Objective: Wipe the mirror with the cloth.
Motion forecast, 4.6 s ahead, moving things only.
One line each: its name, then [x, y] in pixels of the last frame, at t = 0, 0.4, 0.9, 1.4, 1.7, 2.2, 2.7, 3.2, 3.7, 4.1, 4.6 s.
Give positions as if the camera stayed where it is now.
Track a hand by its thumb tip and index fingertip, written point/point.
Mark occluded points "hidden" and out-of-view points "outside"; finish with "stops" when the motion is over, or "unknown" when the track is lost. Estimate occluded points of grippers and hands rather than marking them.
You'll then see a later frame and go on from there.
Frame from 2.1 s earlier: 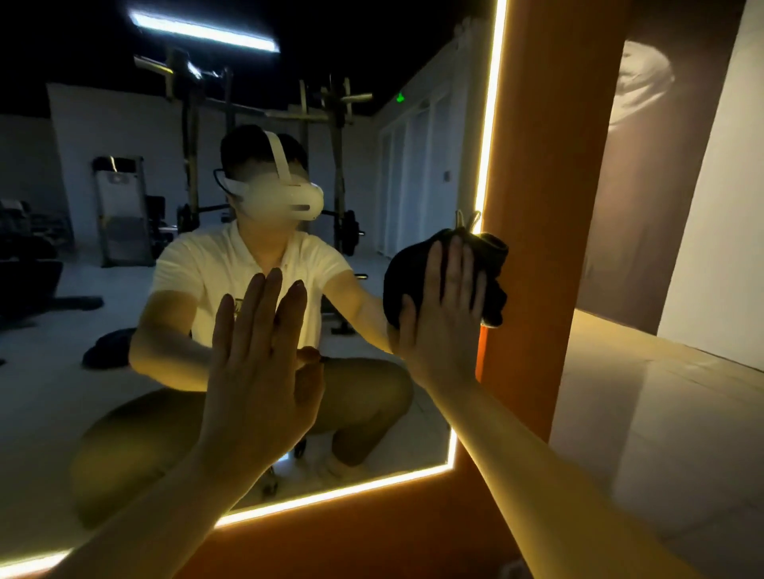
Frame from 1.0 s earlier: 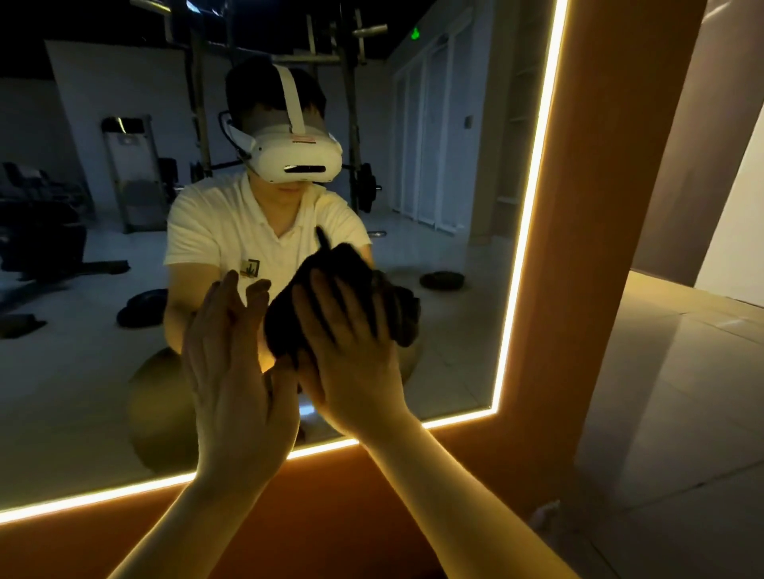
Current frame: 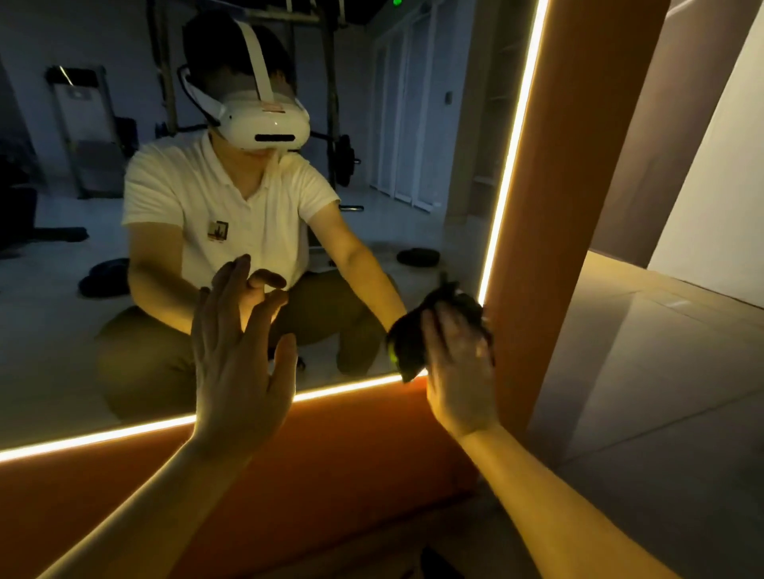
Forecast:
dark green cloth: [434, 331] [356, 369] [434, 353] [239, 399] [399, 256] [432, 237] [384, 144] outside outside outside [317, 139]
left hand: [285, 332]/[279, 295] [297, 345]/[288, 301] [300, 345]/[285, 294] [198, 356]/[152, 275] [186, 350]/[141, 273] [205, 323]/[165, 247] [242, 185]/[154, 82] [144, 22]/outside outside outside [215, 171]/[172, 64]
right hand: [432, 354]/[429, 308] [362, 386]/[352, 365] [440, 365]/[440, 353] [253, 423]/[233, 405] [380, 277]/[405, 248] [410, 255]/[439, 216] [357, 177]/[370, 112] [196, 18]/outside outside outside [301, 197]/[278, 128]

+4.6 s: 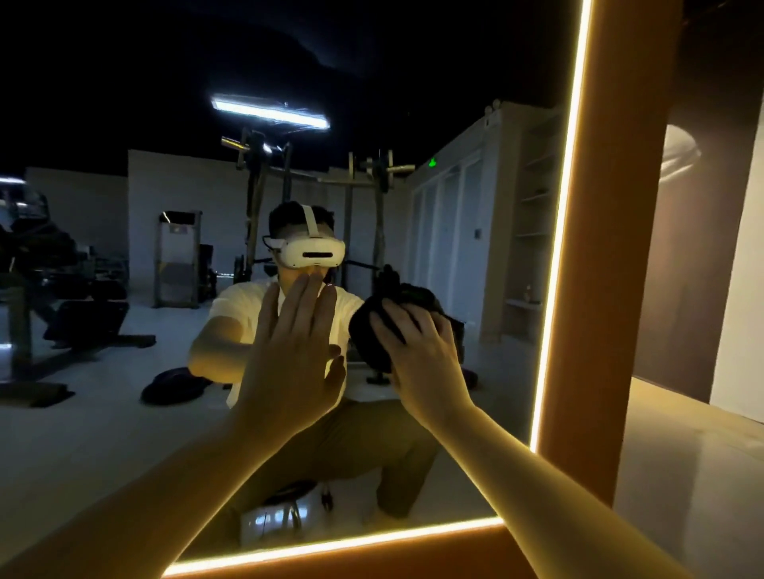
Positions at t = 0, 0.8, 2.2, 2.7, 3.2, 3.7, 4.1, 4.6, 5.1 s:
dark green cloth: [403, 325] outside outside outside outside outside outside hidden hidden
reddish-brown cloth: outside outside outside outside outside outside [597, 61] [420, 12] outside
left hand: [338, 350]/[325, 289] outside outside outside [744, 489]/outside [742, 155]/[716, 208] outside/[522, 36] outside outside
right hand: [388, 364]/[379, 319] outside outside outside outside outside outside/[644, 10] outside outside

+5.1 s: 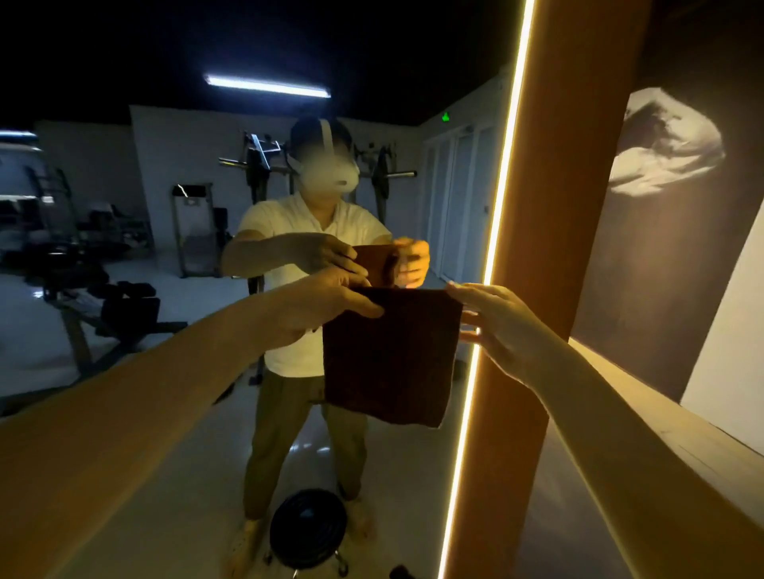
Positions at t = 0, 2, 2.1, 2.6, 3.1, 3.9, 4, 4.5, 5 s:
reddish-brown cloth: [389, 355] [464, 90] [510, 26] [296, 19] outside [349, 56] [282, 78] [477, 122] [397, 183]
left hand: [377, 319]/[378, 310] [401, 81]/[410, 83] [337, 55]/[339, 57] [192, 50]/outside [206, 66]/outside [204, 66]/outside [205, 63]/outside [223, 146]/[186, 77] [222, 144]/[187, 78]
right hand: [442, 293]/[431, 305] [481, 83]/[475, 49] [514, 46]/outside [265, 63]/outside outside [323, 49]/[339, 50] [257, 81]/[268, 86] [460, 119]/[478, 115] [384, 187]/[394, 179]

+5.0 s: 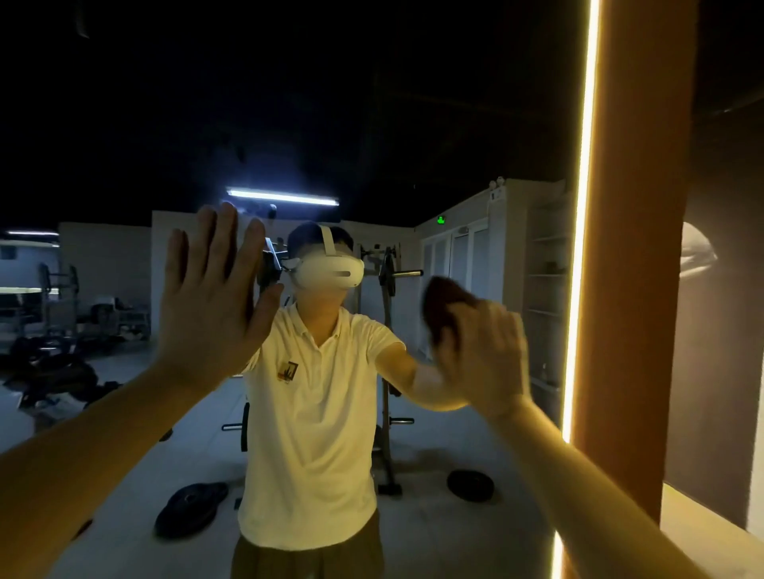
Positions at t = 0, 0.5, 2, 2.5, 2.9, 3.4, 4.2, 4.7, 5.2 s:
reddish-brown cloth: [451, 310] [351, 358] [274, 224] [365, 107] [325, 138] [104, 95] [162, 222] [236, 198] [345, 291]
left hand: [276, 283]/[248, 219] [297, 347]/[264, 288] [181, 202]/[136, 132] [192, 199]/[140, 125] [181, 211]/[139, 138] [76, 197]/[39, 125] [71, 202]/[33, 134] [85, 237]/[28, 169] [69, 263]/[42, 197]
right hand: [448, 322]/[457, 312] [340, 387]/[352, 367] [264, 252]/[271, 241] [349, 114]/[365, 100] [320, 151]/[325, 115] [84, 130]/[111, 80] [153, 262]/[151, 207] [216, 226]/[244, 187] [343, 283]/[374, 255]

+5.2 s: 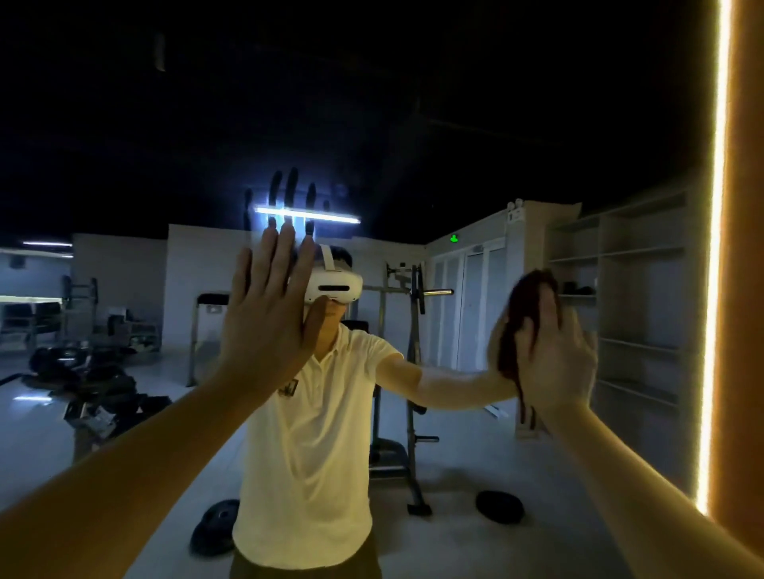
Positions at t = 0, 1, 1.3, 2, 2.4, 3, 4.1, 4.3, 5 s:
reddish-brown cloth: [529, 320] [420, 390] [437, 435] [442, 325] [331, 269] [353, 132] [408, 187] [395, 184] [285, 281]
left hand: [325, 294]/[302, 238] [308, 383]/[286, 328] [309, 385]/[287, 327] [307, 385]/[287, 327] [268, 301]/[251, 247] [249, 232]/[215, 166] [244, 240]/[203, 173] [220, 249]/[182, 182] [172, 310]/[147, 249]
right hand: [534, 313]/[553, 289] [407, 400]/[438, 371] [432, 446]/[448, 406] [444, 330]/[456, 304] [319, 298]/[334, 256] [328, 143]/[355, 118] [407, 199]/[425, 164] [386, 197]/[416, 169] [270, 297]/[306, 263]

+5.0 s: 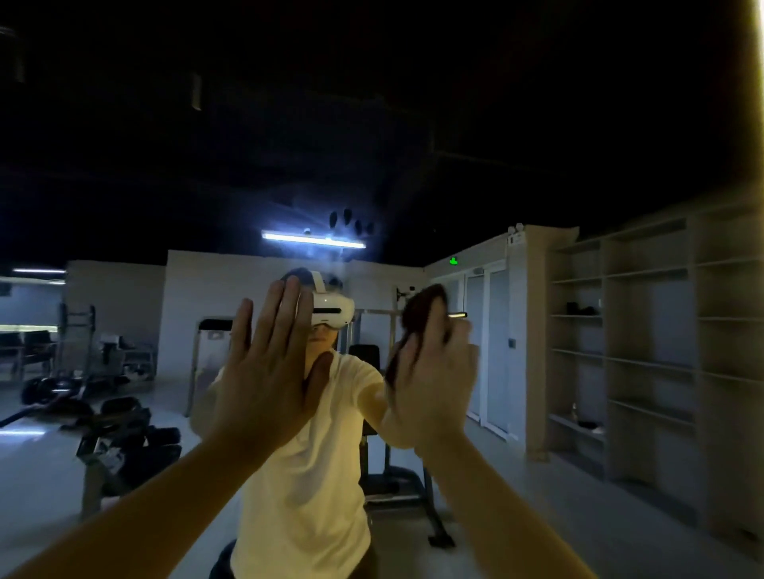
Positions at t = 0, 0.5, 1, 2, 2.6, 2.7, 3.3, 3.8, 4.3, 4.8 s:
reddish-brown cloth: [421, 320] [494, 387] [408, 428] [457, 504] [448, 447] [449, 431] [415, 366] [316, 344] [267, 267] [403, 227]
left hand: [327, 350]/[300, 292] [326, 352]/[301, 294] [319, 390]/[293, 332] [311, 494]/[292, 427] [236, 456]/[212, 392] [237, 456]/[211, 392] [207, 439]/[192, 374] [198, 317]/[176, 255] stops
right hand: [409, 336]/[440, 303] [493, 393]/[516, 366] [415, 448]/[407, 407] [454, 516]/[477, 495] [450, 459]/[472, 429] [450, 450]/[475, 421] [419, 378]/[439, 346] [314, 349]/[320, 310] [247, 288]/[279, 252] [401, 215]/[425, 210]

